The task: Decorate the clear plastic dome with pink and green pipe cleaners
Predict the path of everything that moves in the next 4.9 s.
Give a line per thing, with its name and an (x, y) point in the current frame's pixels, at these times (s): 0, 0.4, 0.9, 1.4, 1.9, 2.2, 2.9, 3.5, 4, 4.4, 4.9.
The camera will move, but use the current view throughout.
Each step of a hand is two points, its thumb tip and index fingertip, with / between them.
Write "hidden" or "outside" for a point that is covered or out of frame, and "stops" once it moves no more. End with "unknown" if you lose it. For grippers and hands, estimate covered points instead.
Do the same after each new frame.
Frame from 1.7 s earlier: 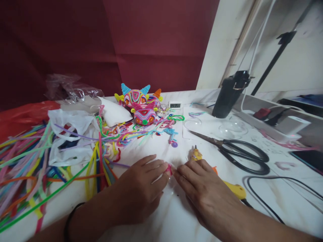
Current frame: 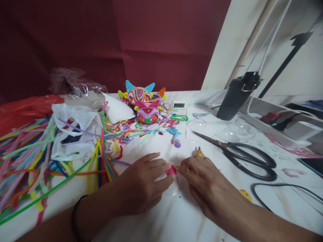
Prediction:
left hand: (164, 189)/(177, 180) (165, 190)/(175, 181) (162, 187)/(171, 183) (171, 172)/(174, 174) (173, 170)/(175, 173) stops
right hand: (188, 179)/(180, 184) (182, 178)/(173, 178) (181, 179)/(174, 179) (180, 178)/(175, 180) (184, 181)/(177, 184) (189, 179)/(183, 185) (179, 168)/(180, 174) (202, 166)/(201, 173) (182, 172)/(181, 175) (180, 171)/(183, 179) unknown

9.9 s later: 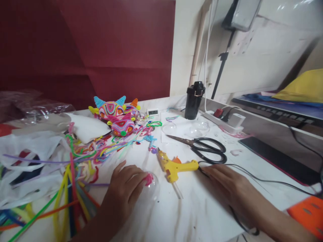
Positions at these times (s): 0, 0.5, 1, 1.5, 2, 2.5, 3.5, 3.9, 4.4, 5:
yellow hot glue gun: (175, 167) (158, 164) (158, 164) (158, 164) (158, 164) (158, 164) (158, 164) (158, 164) (170, 168) (173, 157)
left hand: (143, 180)/(149, 177) (144, 181)/(150, 178) (144, 181)/(149, 179) (143, 182)/(148, 179) (139, 180)/(144, 178) (140, 185)/(148, 182) (139, 198)/(150, 185) (142, 202)/(151, 187) (145, 204)/(150, 186) (147, 209)/(149, 186)
right hand: (215, 177)/(200, 170) (176, 188)/(169, 191) (155, 186)/(153, 191) (154, 189)/(148, 190) stops

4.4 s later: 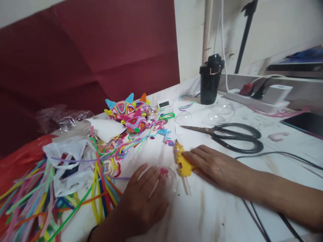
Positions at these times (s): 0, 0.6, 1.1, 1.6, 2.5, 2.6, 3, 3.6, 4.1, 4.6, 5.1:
yellow hot glue gun: (185, 163) (186, 153) (181, 156) (182, 155) (189, 151) (190, 151) (193, 150) (196, 150) stops
right hand: (193, 167)/(183, 158) (201, 148)/(196, 160) (198, 149)/(194, 167) (198, 150)/(195, 167) (199, 146)/(197, 167) (199, 147)/(197, 166) (199, 146)/(200, 167) (202, 147)/(201, 165) (201, 147)/(200, 167) (202, 148)/(202, 168) (199, 146)/(198, 166)

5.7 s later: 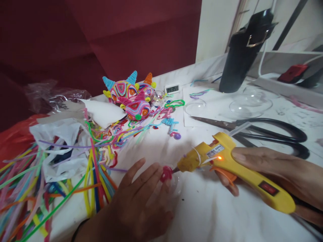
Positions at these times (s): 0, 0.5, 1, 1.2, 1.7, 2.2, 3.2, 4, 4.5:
yellow hot glue gun: (231, 160) (230, 160) (241, 150) (225, 158) (218, 176) stops
left hand: (166, 208)/(170, 187) (167, 209)/(170, 187) (168, 209)/(170, 186) (168, 211)/(169, 187) (169, 213)/(168, 188) (170, 214)/(169, 190) (171, 215)/(168, 190) (168, 211)/(169, 191) (168, 209)/(168, 186)
right hand: (230, 151)/(223, 179) (229, 150)/(222, 181) (250, 161)/(229, 147) (238, 173)/(220, 145) (197, 185)/(183, 176) (173, 176)/(172, 182) (177, 190)/(171, 192) (178, 202)/(167, 184) (179, 198)/(169, 188)

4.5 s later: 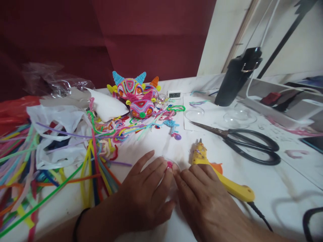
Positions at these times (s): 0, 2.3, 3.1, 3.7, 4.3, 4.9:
left hand: (172, 197)/(174, 177) (172, 189)/(177, 170) (171, 193)/(176, 170) (171, 196)/(175, 178) (172, 198)/(174, 179) (169, 197)/(174, 178)

